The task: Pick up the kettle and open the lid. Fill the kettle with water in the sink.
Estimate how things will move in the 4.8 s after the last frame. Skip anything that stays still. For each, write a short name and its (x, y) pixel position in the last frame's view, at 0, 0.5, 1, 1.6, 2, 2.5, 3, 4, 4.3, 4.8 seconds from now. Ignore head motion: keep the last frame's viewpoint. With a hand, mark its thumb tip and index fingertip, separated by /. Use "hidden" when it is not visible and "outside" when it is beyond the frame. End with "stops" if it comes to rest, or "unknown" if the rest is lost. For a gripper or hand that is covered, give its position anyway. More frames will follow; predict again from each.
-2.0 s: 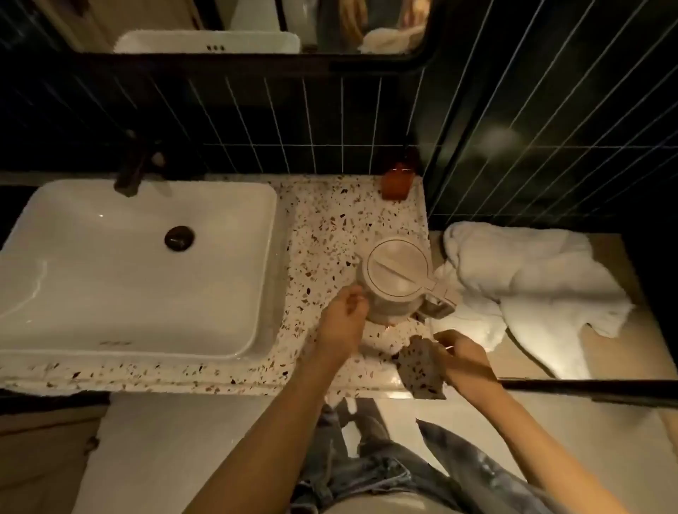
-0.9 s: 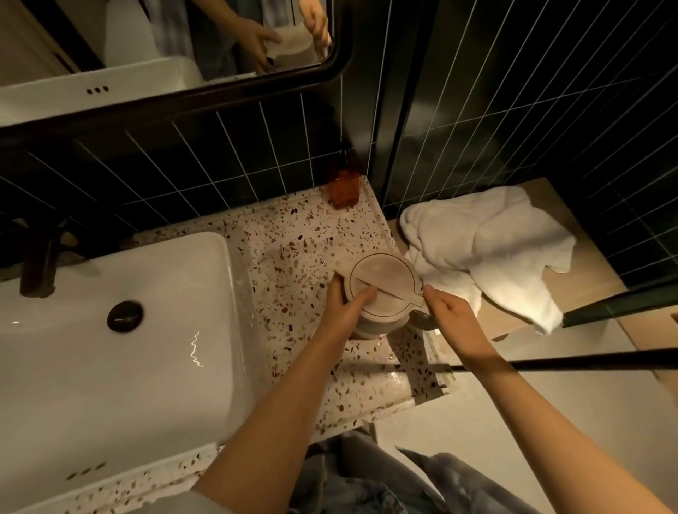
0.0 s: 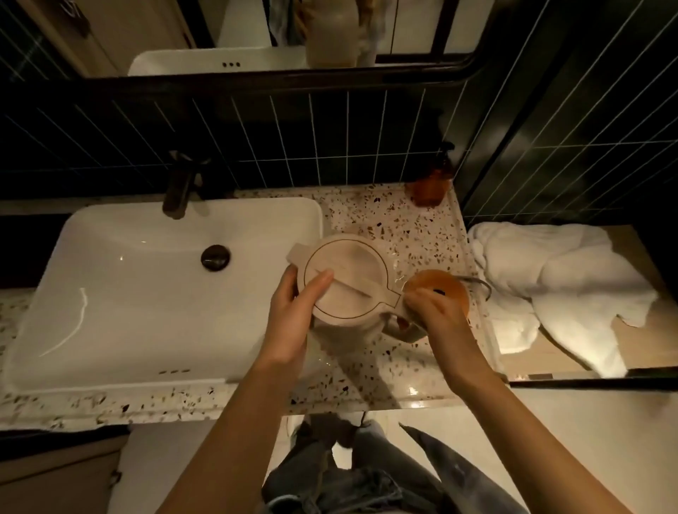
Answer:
beige electric kettle with hinged lid: (347, 291) (281, 331) (279, 332) (273, 329) (263, 327) (268, 322) (281, 326) (226, 299) (182, 278) (163, 261)
left hand: (331, 274)/(323, 253) (275, 312)/(274, 289) (271, 310)/(270, 284) (264, 304)/(263, 281) (272, 301)/(263, 257) (302, 307)/(299, 262) (271, 282)/(281, 261) (206, 273)/(223, 268) (168, 249)/(183, 246) (156, 221)/(173, 232)
right hand: (410, 299)/(401, 320) (347, 347)/(351, 367) (346, 358)/(347, 386) (335, 366)/(336, 389) (342, 354)/(339, 384) (340, 345)/(336, 378) (344, 344)/(333, 377) (280, 304)/(293, 339) (239, 255)/(236, 289) (217, 232)/(205, 243)

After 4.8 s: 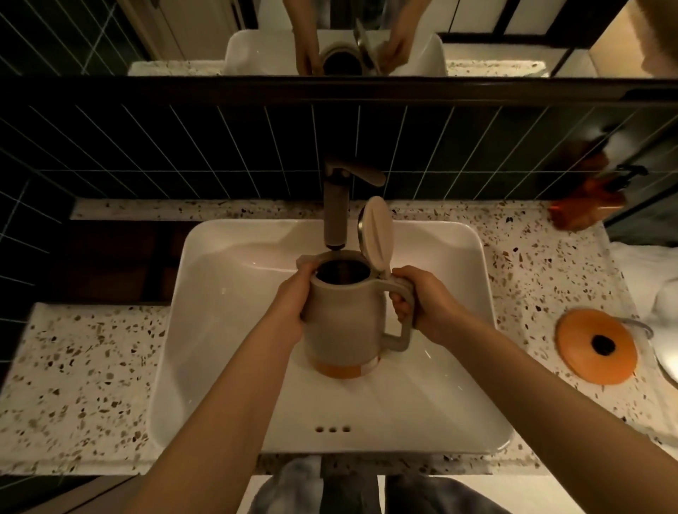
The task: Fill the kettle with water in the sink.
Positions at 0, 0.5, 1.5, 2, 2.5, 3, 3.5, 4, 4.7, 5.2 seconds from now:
beige electric kettle with hinged lid: (345, 313) (339, 277) (346, 277) (350, 276) (345, 273) (346, 271) (344, 274) stops
left hand: (322, 257)/(334, 267) (320, 253)/(321, 248) (371, 200)/(374, 163) (384, 182)/(379, 168) (312, 213)/(294, 196) (325, 238)/(325, 251) (318, 249)/(320, 244) stops
right hand: (395, 273)/(391, 290) (389, 249)/(385, 274) (391, 258)/(393, 278) (394, 255)/(395, 273) (394, 254)/(395, 271) (394, 253)/(392, 268) (392, 258)/(390, 274) stops

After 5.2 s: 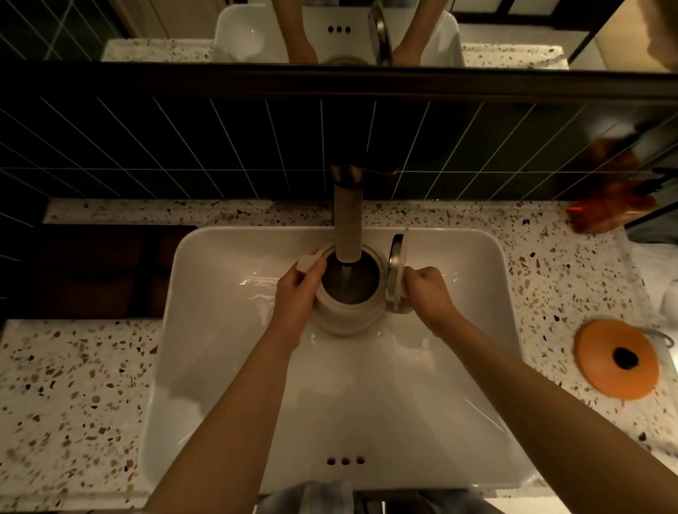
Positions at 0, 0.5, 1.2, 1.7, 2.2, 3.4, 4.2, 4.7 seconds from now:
beige electric kettle with hinged lid: (350, 289) (350, 289) (349, 288) (350, 287) (349, 287) (349, 287) (346, 291) (363, 315)
metal faucet lever: (366, 168) (366, 168) (366, 168) (366, 168) (368, 168) (370, 173) (370, 181) (370, 181)
left hand: (322, 260)/(326, 257) (323, 260)/(328, 260) (328, 256)/(324, 255) (327, 241)/(320, 228) (347, 186)/(351, 155) (371, 220)/(400, 178) (308, 265)/(318, 261) (334, 297)/(333, 285)
right hand: (403, 270)/(399, 288) (404, 271)/(403, 291) (403, 267)/(400, 290) (403, 267)/(402, 288) (403, 268)/(402, 286) (402, 266)/(397, 283) (397, 271)/(403, 300) (419, 298)/(418, 331)

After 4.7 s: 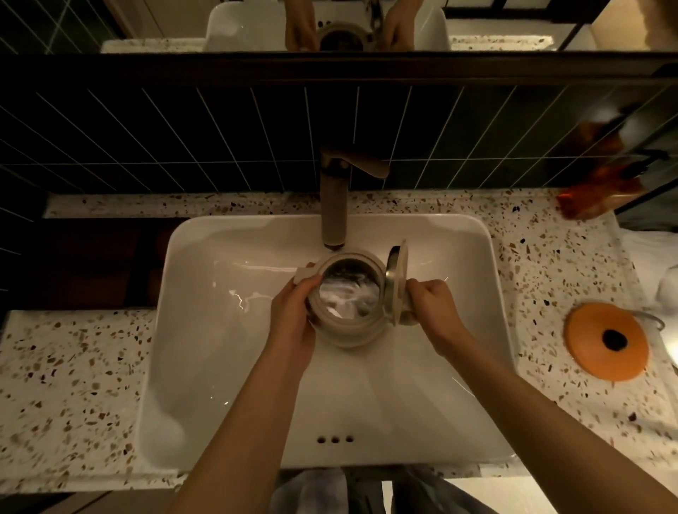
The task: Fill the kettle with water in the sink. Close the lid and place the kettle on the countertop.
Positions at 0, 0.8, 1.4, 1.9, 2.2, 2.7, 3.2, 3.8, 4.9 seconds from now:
beige electric kettle with hinged lid: (350, 297) (559, 426) (591, 452) (647, 486) (648, 477) (629, 474) (598, 458) (624, 458) outside
left hand: (321, 279)/(321, 270) (536, 406)/(499, 364) (548, 424)/(526, 380) outside outside (660, 498)/(651, 408) (607, 470)/(508, 370) (615, 466)/(555, 381) outside/(652, 317)
right hand: (402, 279)/(403, 312) (657, 410)/(643, 459) (674, 441)/(662, 488) (674, 435)/(655, 470) (676, 442)/(663, 486) outside outside/(669, 488) outside outside

